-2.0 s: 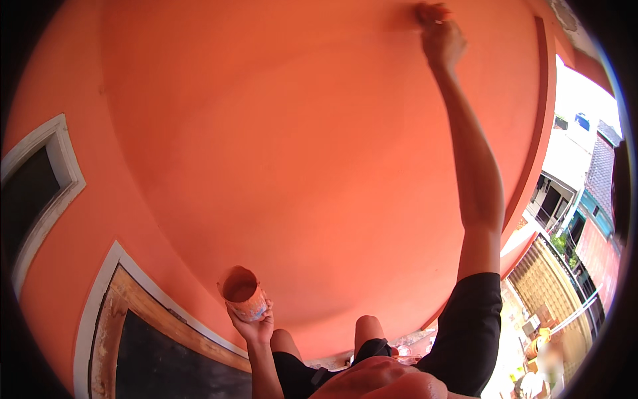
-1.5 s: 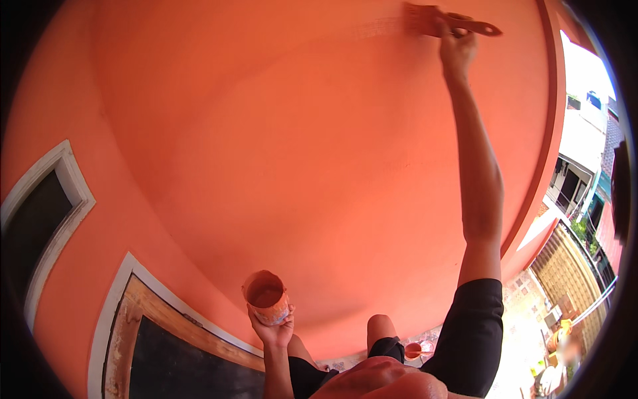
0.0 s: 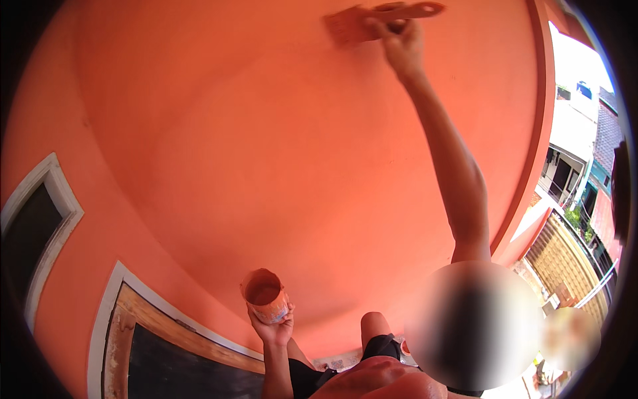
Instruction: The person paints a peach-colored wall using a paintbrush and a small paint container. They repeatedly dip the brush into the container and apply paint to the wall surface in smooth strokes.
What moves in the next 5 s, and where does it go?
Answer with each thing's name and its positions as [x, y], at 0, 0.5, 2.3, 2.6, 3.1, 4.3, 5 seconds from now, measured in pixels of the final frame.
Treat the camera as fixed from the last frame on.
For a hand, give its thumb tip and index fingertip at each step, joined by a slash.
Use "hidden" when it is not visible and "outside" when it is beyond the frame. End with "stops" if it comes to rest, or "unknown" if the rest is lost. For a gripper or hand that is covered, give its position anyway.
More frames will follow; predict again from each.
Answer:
paint-covered flat paintbrush: [375, 21] [382, 25] [169, 236] [297, 16] [352, 139] [346, 300] [330, 300]
small paint container: [265, 296] [258, 301] [241, 330] [240, 326] [263, 319] [329, 311] [325, 312]
left hand: [247, 300]/[275, 287] [242, 307]/[265, 292] [224, 340]/[238, 322] [223, 336]/[238, 318] [243, 325]/[264, 310] [298, 311]/[322, 301] [297, 309]/[316, 300]
right hand: [369, 22]/[377, 17] [380, 27]/[376, 18] [175, 205]/[168, 211] [280, 19]/[289, 14] [336, 149]/[343, 138] [343, 312]/[335, 305] [330, 313]/[325, 307]

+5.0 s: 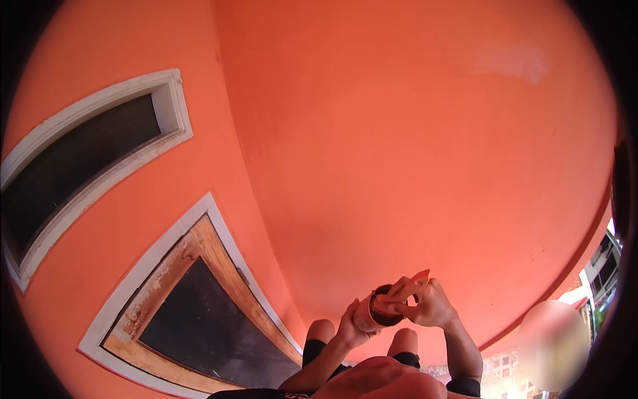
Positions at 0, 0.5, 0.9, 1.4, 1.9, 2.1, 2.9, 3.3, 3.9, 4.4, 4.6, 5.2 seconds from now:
paint-covered flat paintbrush: [399, 295] [400, 291] [412, 287] [399, 294] [402, 292] [413, 284] [425, 274] [425, 269] [431, 267] [526, 192] [500, 127] [561, 131]
small paint container: [376, 310] [378, 302] [387, 303] [384, 308] [384, 307] [384, 305] [385, 294] [385, 289] [386, 291] [361, 277] [347, 273] [325, 273]
left hand: [353, 299]/[373, 296] [358, 290]/[381, 288] [360, 292]/[386, 289] [356, 292]/[384, 290] [355, 292]/[383, 291] [353, 294]/[383, 293] [355, 290]/[380, 288] [357, 284]/[379, 282] [362, 284]/[385, 282] [335, 276]/[363, 271] [322, 273]/[349, 267] [303, 272]/[330, 267]
right hand: [393, 307]/[392, 300] [391, 302]/[391, 297] [404, 300]/[399, 293] [397, 306]/[398, 301] [396, 306]/[391, 299] [404, 297]/[398, 288] [414, 282]/[415, 274] [413, 271]/[420, 266] [434, 263]/[438, 260] [531, 194]/[533, 194] [502, 123]/[511, 123] [557, 118]/[559, 129]

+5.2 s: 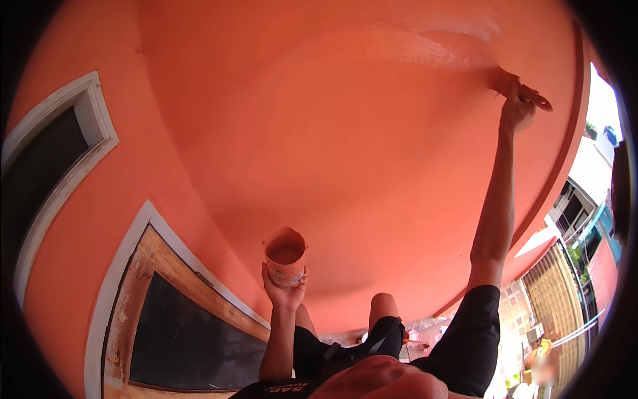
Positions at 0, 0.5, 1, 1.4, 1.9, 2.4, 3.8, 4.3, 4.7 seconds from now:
paint-covered flat paintbrush: [515, 88] [254, 86] [526, 86] [298, 57] [537, 84] [474, 41] [323, 44] [495, 41] [241, 75]
small paint container: [285, 257] [303, 250] [296, 255] [329, 239] [310, 245] [331, 242] [289, 262] [275, 269] [278, 269]
left hand: [262, 261]/[288, 250] [283, 253]/[310, 243] [277, 259]/[303, 248] [310, 242]/[337, 234] [291, 250]/[317, 239] [311, 244]/[337, 235] [268, 269]/[291, 256] [255, 276]/[280, 264] [258, 276]/[282, 262]
right hand: [511, 75]/[513, 86] [259, 86]/[264, 81] [519, 74]/[519, 82] [303, 64]/[309, 59] [529, 72]/[528, 80] [469, 37]/[473, 34] [325, 40]/[322, 27] [483, 28]/[488, 36] [259, 69]/[250, 65]

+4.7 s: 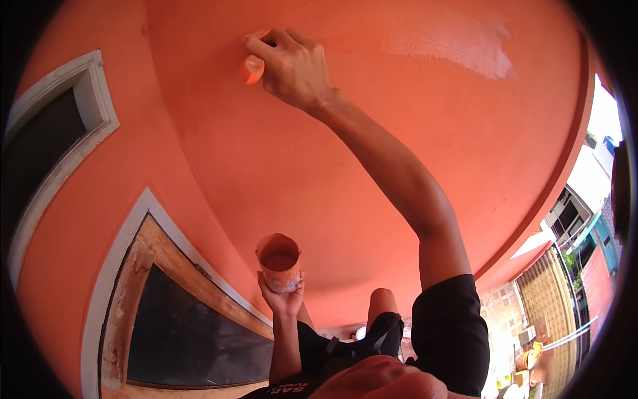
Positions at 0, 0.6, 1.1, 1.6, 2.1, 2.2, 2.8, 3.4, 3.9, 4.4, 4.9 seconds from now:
paint-covered flat paintbrush: [253, 60] [400, 18] [390, 31] [227, 94] [466, 65] [451, 52] [333, 40] [191, 92] [405, 50] [199, 88] [482, 71]
small paint container: [279, 262] [271, 269] [268, 273] [262, 272] [256, 279] [256, 277] [258, 280] [257, 281] [257, 279] [250, 289] [272, 280]
left hand: [259, 270]/[283, 255] [250, 278]/[270, 265] [246, 282]/[267, 269] [242, 281]/[262, 267] [237, 290]/[255, 275] [237, 287]/[256, 272] [237, 290]/[257, 275] [236, 292]/[255, 276] [235, 291]/[254, 275] [227, 301]/[245, 283] [248, 290]/[268, 274]
right hand: [273, 55]/[264, 51] [389, 14]/[392, 8] [375, 27]/[385, 23] [239, 93]/[227, 90] [451, 54]/[456, 58] [435, 40]/[436, 47] [320, 33]/[324, 35] [200, 95]/[188, 91] [393, 46]/[392, 35] [200, 94]/[189, 89] [472, 61]/[473, 64]

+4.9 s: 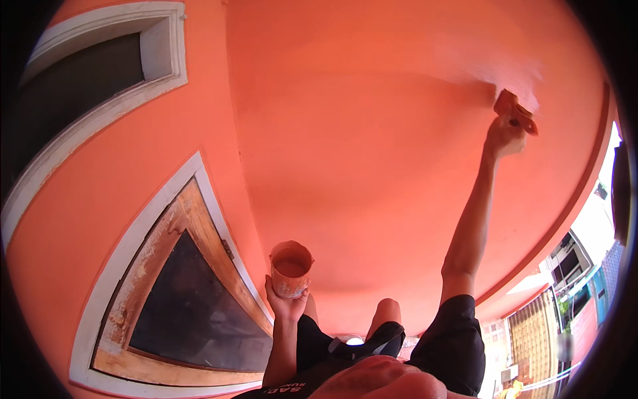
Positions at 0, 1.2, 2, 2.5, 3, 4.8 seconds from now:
paint-covered flat paintbrush: [514, 110] [409, 39] [478, 80] [553, 147] [466, 99] [241, 93]
small paint container: [290, 269] [326, 255] [335, 257] [335, 259] [356, 256] [293, 278]
left hand: [265, 275]/[288, 263] [305, 255]/[330, 249] [313, 255]/[339, 251] [314, 256]/[339, 254] [339, 253]/[364, 253] [265, 285]/[285, 271]
right hand: [508, 100]/[508, 103] [421, 45]/[415, 35] [479, 80]/[481, 70] [552, 139]/[556, 146] [467, 105]/[469, 98] [256, 93]/[246, 88]

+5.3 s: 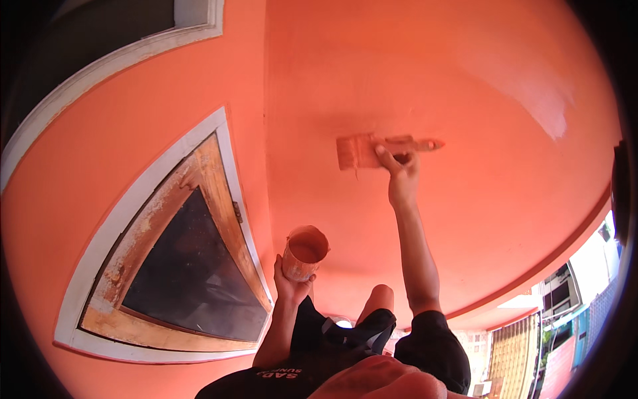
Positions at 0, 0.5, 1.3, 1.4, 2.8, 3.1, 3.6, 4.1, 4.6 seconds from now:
paint-covered flat paintbrush: [385, 150] [409, 246] [367, 276] [365, 275] [405, 258] [399, 254] [405, 254] [417, 249] [420, 254]
small paint container: [304, 253] [345, 272] [346, 286] [346, 286] [357, 266] [356, 268] [357, 269] [369, 267] [371, 267]
left hand: [276, 254]/[299, 245] [313, 264]/[339, 262] [318, 264]/[354, 260] [319, 263]/[355, 260] [328, 260]/[351, 257] [328, 259]/[352, 260] [332, 260]/[354, 259] [340, 259]/[360, 254] [341, 258]/[364, 257]
right hand: [378, 147]/[383, 142] [415, 244]/[417, 237] [361, 283]/[363, 273] [361, 283]/[362, 273] [393, 255]/[396, 247] [390, 255]/[391, 251] [413, 246]/[412, 245] [408, 249]/[411, 247] [412, 258]/[411, 250]

